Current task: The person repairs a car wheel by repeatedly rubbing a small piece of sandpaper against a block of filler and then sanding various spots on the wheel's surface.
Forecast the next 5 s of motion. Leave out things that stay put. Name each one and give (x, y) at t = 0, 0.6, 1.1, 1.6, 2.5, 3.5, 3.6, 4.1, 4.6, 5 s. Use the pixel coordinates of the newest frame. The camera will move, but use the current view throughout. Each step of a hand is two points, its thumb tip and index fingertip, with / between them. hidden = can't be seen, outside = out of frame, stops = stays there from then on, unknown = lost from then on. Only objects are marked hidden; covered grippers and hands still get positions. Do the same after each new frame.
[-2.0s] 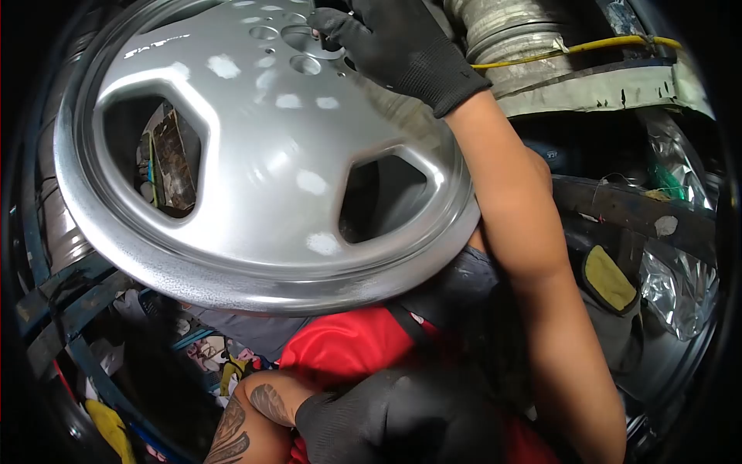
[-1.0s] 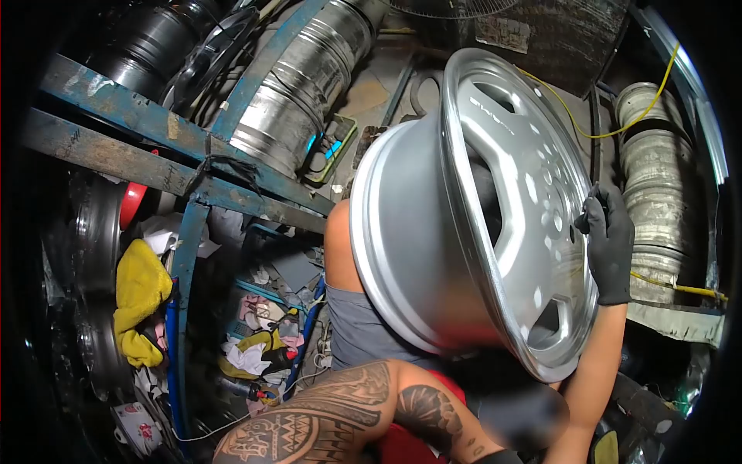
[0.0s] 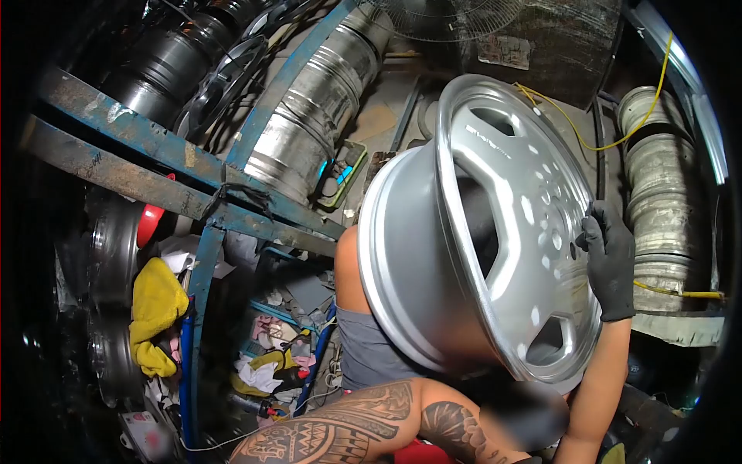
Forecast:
silver alloy car wheel: (487, 238) (493, 235) (503, 235) (488, 238) (509, 257) (524, 245) (525, 245) (536, 226) (530, 205) (529, 204)
left hand: outside outside (502, 451)/(502, 453) outside outside (434, 461)/outside (367, 416)/(384, 441) (443, 82)/(459, 75) (461, 96)/(456, 102) (463, 102)/(449, 108)
right hand: (590, 218)/(588, 213) (591, 221)/(591, 212) (590, 227)/(592, 211) (576, 226)/(579, 212) (580, 223)/(586, 213) (586, 229)/(591, 215) (587, 230)/(591, 215) (586, 249)/(588, 237) (569, 248)/(572, 239) (571, 250)/(570, 234)

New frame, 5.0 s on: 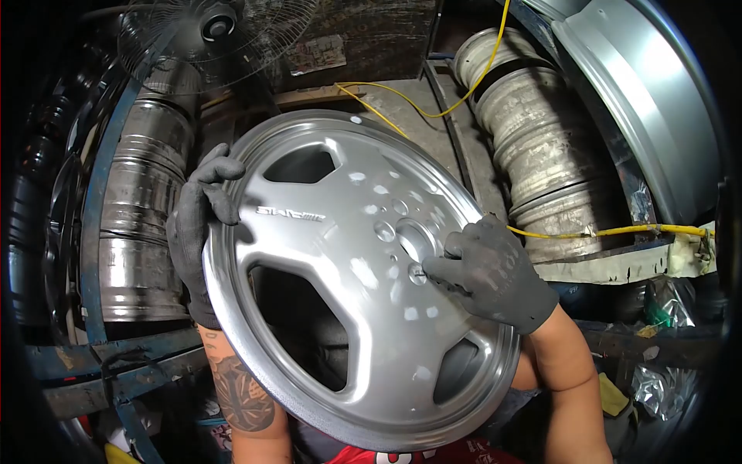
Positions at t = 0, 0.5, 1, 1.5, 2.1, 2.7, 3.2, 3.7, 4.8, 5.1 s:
silver alloy car wheel: (365, 276) (356, 274) (356, 275) (363, 274) (404, 276) (397, 264) (393, 262) (383, 258) (348, 264) (338, 267)
small thin metal tool: (424, 274) (418, 273) (419, 274) (425, 273) (431, 275) (418, 249) (418, 252) (410, 247) (397, 246) (400, 254)
left hand: (233, 201)/(229, 206) (217, 199)/(231, 199) (219, 200)/(234, 194) (211, 200)/(228, 175) (287, 404)/(285, 383) (230, 317)/(243, 328) (244, 310)/(249, 331) (235, 306)/(219, 307) (195, 271)/(230, 310) (195, 288)/(230, 316)
right hand: (442, 281)/(432, 267) (441, 280)/(430, 271) (441, 282)/(428, 272) (441, 278)/(427, 268) (439, 281)/(435, 270) (429, 255)/(422, 242) (437, 256)/(424, 246) (428, 250)/(414, 243) (419, 257)/(407, 242) (420, 262)/(408, 252)

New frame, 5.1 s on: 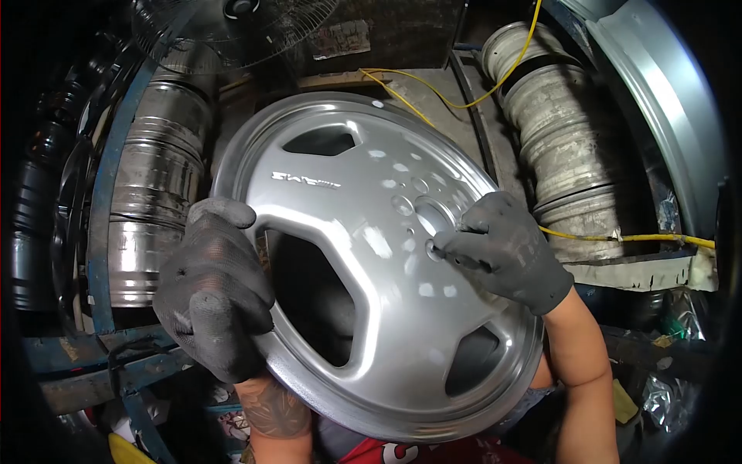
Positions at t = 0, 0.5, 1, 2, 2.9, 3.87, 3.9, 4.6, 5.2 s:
silver alloy car wheel: (380, 261) (373, 251) (377, 251) (401, 251) (396, 253) (395, 259) (400, 263) (463, 301) (463, 301)
small thin metal tool: (438, 248) (440, 247) (439, 247) (442, 245) (439, 247) (476, 232) (493, 224) (471, 330) (485, 267)
left hand: (220, 287)/(257, 316) (223, 283)/(254, 310) (223, 285)/(256, 313) (225, 278)/(254, 311) (218, 281)/(254, 312) (235, 286)/(254, 316) (249, 280)/(262, 309) (436, 362)/(431, 357) (428, 348)/(415, 350)
right hand: (458, 258)/(447, 246) (453, 258)/(444, 240) (449, 253)/(441, 238) (452, 254)/(444, 237) (451, 255)/(441, 241) (480, 238)/(479, 223) (488, 233)/(487, 216) (464, 343)/(457, 289) (492, 272)/(468, 272)

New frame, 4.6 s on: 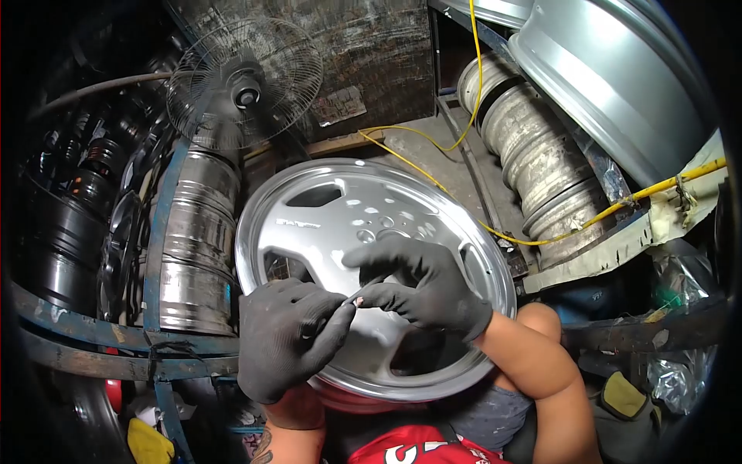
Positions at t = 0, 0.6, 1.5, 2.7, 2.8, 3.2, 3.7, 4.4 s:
silver alloy car wheel: (373, 276) (373, 276) (324, 265) (321, 264) (322, 262) (340, 260) stops
small thin metal tool: (366, 290) (390, 258) (387, 263) stops
left hand: (346, 311)/(343, 308) (340, 301)/(335, 304) (263, 265)/(259, 263) (262, 264)/(257, 268) (254, 261)/(258, 267) (255, 263)/(257, 280) (248, 271)/(251, 285) (233, 261)/(252, 282)
right hand: (360, 297)/(348, 262) (390, 259)/(384, 264) (401, 264)/(390, 253) (390, 264)/(386, 253) (390, 264)/(387, 252) (395, 265)/(390, 253) stops

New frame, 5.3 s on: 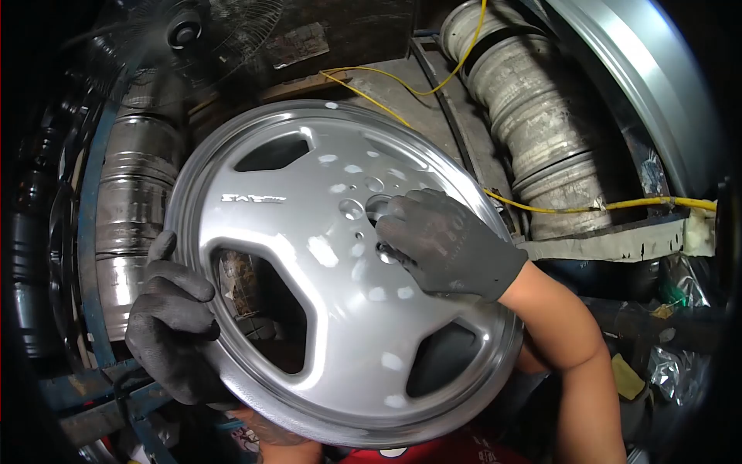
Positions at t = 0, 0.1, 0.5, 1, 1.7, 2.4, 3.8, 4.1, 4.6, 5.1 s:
silver alloy car wheel: (343, 264) (342, 265) (330, 268) (302, 272) (295, 273) (253, 277) (286, 268) (290, 266) (293, 261) (295, 262)
left hand: (171, 320)/(197, 326) (169, 320)/(198, 326) (209, 319)/(205, 328) (177, 322)/(202, 329) (218, 316)/(204, 329) (203, 317)/(204, 334) (112, 323)/(210, 336) (144, 315)/(205, 333) (157, 327)/(204, 336) (203, 324)/(204, 334)
right hand: (402, 251)/(389, 236) (407, 251)/(387, 237) (402, 253)/(401, 240) (402, 252)/(401, 244) (402, 256)/(394, 252) (408, 259)/(405, 248) (416, 263)/(389, 252) (417, 255)/(389, 251) (417, 259)/(382, 251) (398, 257)/(383, 247)

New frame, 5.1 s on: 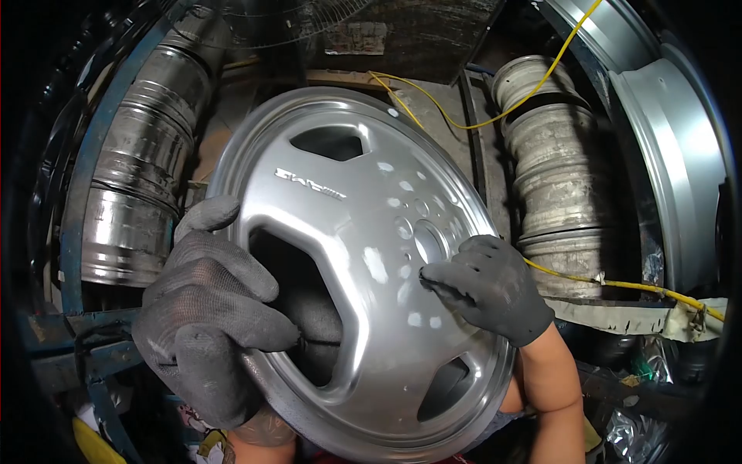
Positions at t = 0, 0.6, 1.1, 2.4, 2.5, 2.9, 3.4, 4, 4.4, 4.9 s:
silver alloy car wheel: (365, 271) (361, 271) (357, 272) (367, 274) (368, 274) (396, 275) (409, 282) (328, 308) (330, 317) (328, 339)
left hand: (282, 336)/(265, 342) (207, 316)/(272, 349) (227, 312)/(266, 345) (248, 321)/(262, 339) (247, 324)/(260, 340) (234, 332)/(263, 340) (168, 327)/(213, 331) (432, 408)/(428, 369) outside (170, 395)/(180, 398)
right hand: (439, 286)/(432, 274) (445, 284)/(434, 274) (441, 284)/(436, 274) (438, 286)/(432, 276) (440, 285)/(436, 276) (476, 261)/(477, 239) (443, 273)/(450, 222) (487, 323)/(491, 282) (521, 329)/(519, 272) (429, 324)/(415, 283)

